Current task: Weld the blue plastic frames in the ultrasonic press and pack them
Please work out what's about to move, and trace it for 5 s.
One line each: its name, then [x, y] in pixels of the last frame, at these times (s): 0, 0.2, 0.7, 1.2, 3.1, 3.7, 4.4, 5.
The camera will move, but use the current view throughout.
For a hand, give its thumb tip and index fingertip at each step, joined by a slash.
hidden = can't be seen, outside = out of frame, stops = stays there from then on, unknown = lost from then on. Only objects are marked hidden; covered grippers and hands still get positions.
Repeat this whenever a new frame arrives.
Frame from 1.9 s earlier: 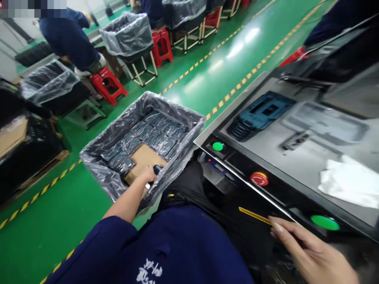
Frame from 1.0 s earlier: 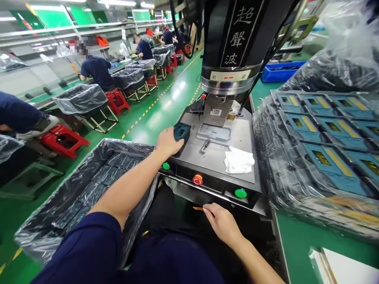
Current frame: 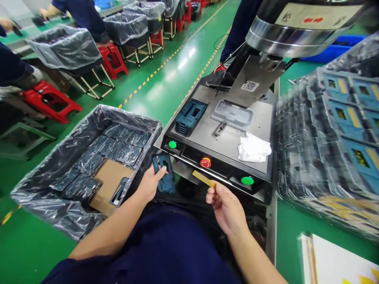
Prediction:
blue plastic frame: [164, 173] [174, 178] [185, 184] [186, 183] [234, 112] [231, 111] [236, 112] [236, 112]
yellow plastic strip: [204, 179] [200, 179] [183, 179] [178, 179] [230, 113] [228, 112] [231, 112] [231, 112]
left hand: [167, 166]/[165, 169] [177, 174]/[173, 172] [176, 170]/[185, 178] [178, 174]/[184, 178] [148, 168]/[143, 164] [148, 168]/[143, 163] [173, 163]/[168, 150] [170, 157]/[164, 145]
right hand: [216, 184]/[211, 182] [212, 184]/[206, 182] [192, 195]/[186, 185] [183, 195]/[179, 187] [237, 118]/[240, 112] [234, 114]/[231, 116] [241, 174]/[236, 179] [244, 179]/[239, 181]

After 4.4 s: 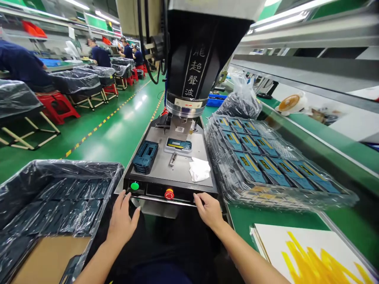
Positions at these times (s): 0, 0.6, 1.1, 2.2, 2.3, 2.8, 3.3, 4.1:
blue plastic frame: [179, 145] [179, 145] [179, 145] [179, 143] [178, 143] [174, 145] [165, 216] [166, 233]
yellow plastic strip: [175, 147] [175, 147] hidden [176, 146] [176, 145] [170, 149] [163, 210] [163, 225]
left hand: [137, 207]/[130, 193] [133, 201]/[125, 189] [109, 214]/[98, 210] [112, 215]/[107, 210] [112, 215]/[107, 210] [113, 215]/[107, 209] [129, 210]/[127, 204] [156, 219]/[154, 222]
right hand: [195, 195]/[194, 201] [199, 198]/[197, 201] [198, 199]/[195, 202] [178, 146]/[184, 146] [178, 146]/[182, 146] [175, 149]/[177, 150] [169, 205]/[171, 215] [167, 225]/[167, 226]

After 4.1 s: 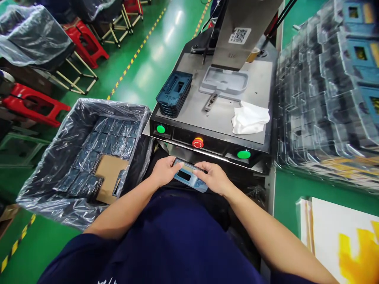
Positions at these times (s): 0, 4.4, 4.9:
blue plastic frame: [175, 89] [151, 133] [166, 167]
left hand: [182, 163]/[180, 165] [159, 151]/[160, 138] [168, 175]/[167, 165]

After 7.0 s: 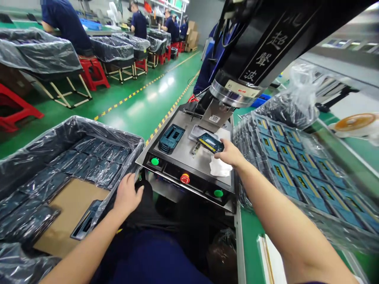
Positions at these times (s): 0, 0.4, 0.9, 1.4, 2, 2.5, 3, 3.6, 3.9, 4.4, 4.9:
blue plastic frame: [211, 143] [208, 139] [205, 135] [203, 134] [208, 135] [208, 135] [208, 135] [208, 135] [208, 135] [206, 134] [204, 133]
yellow plastic strip: [208, 145] [205, 141] [202, 137] stops
left hand: [141, 186]/[135, 175] [126, 186]/[120, 178] [126, 186]/[120, 178] [126, 185]/[120, 178] [147, 179]/[142, 167] [157, 175]/[155, 162] [127, 175]/[119, 171] [128, 176]/[121, 172] [129, 177]/[123, 172] [130, 177]/[126, 174] [130, 177]/[126, 174]

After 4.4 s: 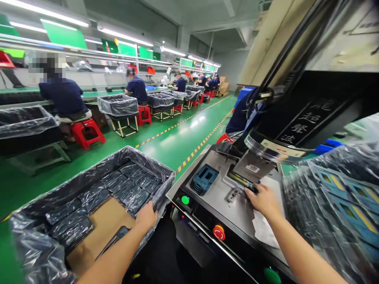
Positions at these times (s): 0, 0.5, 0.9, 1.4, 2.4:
blue plastic frame: [243, 181] [241, 179] [237, 195] [205, 261] [201, 270]
yellow plastic strip: [238, 181] [236, 180] [232, 198] [204, 251] [195, 253]
left hand: [156, 211]/[153, 206] [156, 211]/[153, 206] [155, 207]/[153, 199] [197, 243]/[194, 242] [200, 260]/[187, 227]
right hand: [246, 187]/[250, 186] [245, 183]/[247, 188] [247, 208]/[248, 210] [214, 248]/[213, 264] [210, 260]/[200, 257]

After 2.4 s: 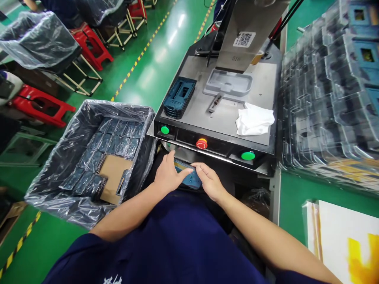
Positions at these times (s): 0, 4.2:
blue plastic frame: [188, 175] outside
left hand: [188, 169]/[174, 151] [145, 155]/[141, 151]
right hand: [196, 166]/[189, 167] outside

